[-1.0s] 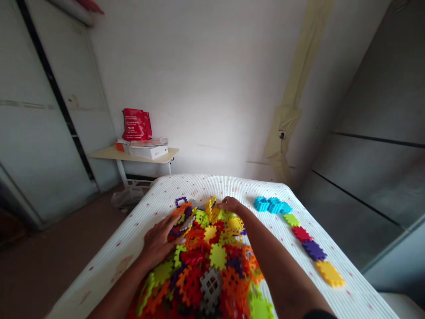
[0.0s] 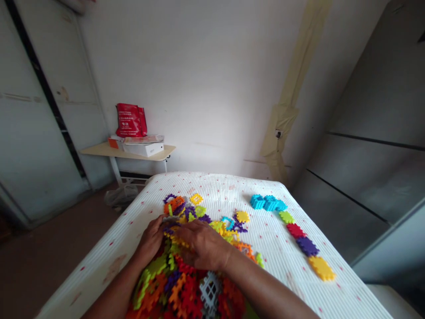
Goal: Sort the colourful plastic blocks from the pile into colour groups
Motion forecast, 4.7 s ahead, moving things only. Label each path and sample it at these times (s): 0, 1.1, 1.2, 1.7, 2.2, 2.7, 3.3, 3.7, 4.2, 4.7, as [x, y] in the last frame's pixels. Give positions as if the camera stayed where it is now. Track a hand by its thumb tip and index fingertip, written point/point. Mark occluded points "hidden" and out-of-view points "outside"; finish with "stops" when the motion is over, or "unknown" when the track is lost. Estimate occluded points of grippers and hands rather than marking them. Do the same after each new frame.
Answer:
pile of colourful plastic blocks: [193, 266] [197, 258] stops
light blue frame block: [228, 222] [225, 219] [225, 219] [258, 222] [258, 224] [259, 197] [256, 198] stops
right hand: [182, 257]/[169, 236] [225, 229]/[227, 217] [226, 228]/[228, 217] [266, 227]/[256, 215] [259, 230]/[264, 225] [262, 200]/[265, 199] [258, 201]/[261, 200] stops

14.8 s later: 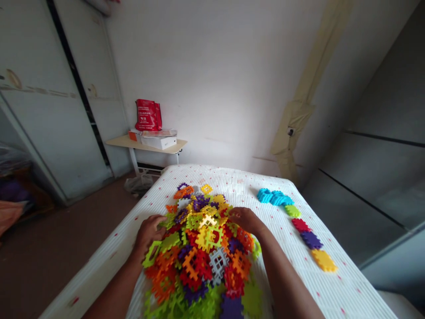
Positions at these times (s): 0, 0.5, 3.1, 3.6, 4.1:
lime green lattice block: [168, 222] [174, 219] [281, 209] stops
right hand: [232, 217]/[228, 217] [239, 212]/[236, 209] [283, 214]/[279, 215] [276, 212]/[274, 213] [263, 213]/[261, 217]

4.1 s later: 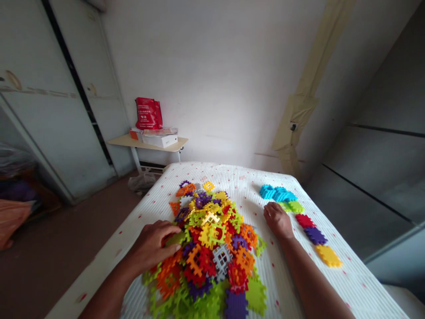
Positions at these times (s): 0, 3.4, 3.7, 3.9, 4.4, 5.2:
lime green plastic block: [174, 239] [285, 204] [283, 205] stops
right hand: [266, 209]/[264, 213] [284, 210]/[283, 209] [282, 209]/[283, 209] [280, 209]/[282, 210] [274, 203]/[274, 201] [256, 209]/[255, 211]

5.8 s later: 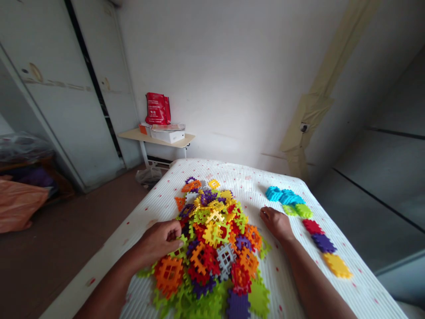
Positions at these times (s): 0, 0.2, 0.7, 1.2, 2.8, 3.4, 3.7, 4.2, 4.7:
lime green window block: [181, 240] [178, 239] [189, 216] [194, 218] [293, 208] [289, 208] stops
left hand: [180, 241]/[175, 241] [180, 231]/[176, 235] [183, 218]/[181, 203] [189, 220]/[183, 215] unknown
right hand: [263, 212]/[261, 215] [263, 212]/[261, 215] [242, 211]/[238, 211] [191, 239]/[198, 218] [291, 214]/[293, 214] [285, 212]/[286, 211] [283, 211]/[282, 213] [257, 212]/[255, 212] [205, 314]/[190, 292]

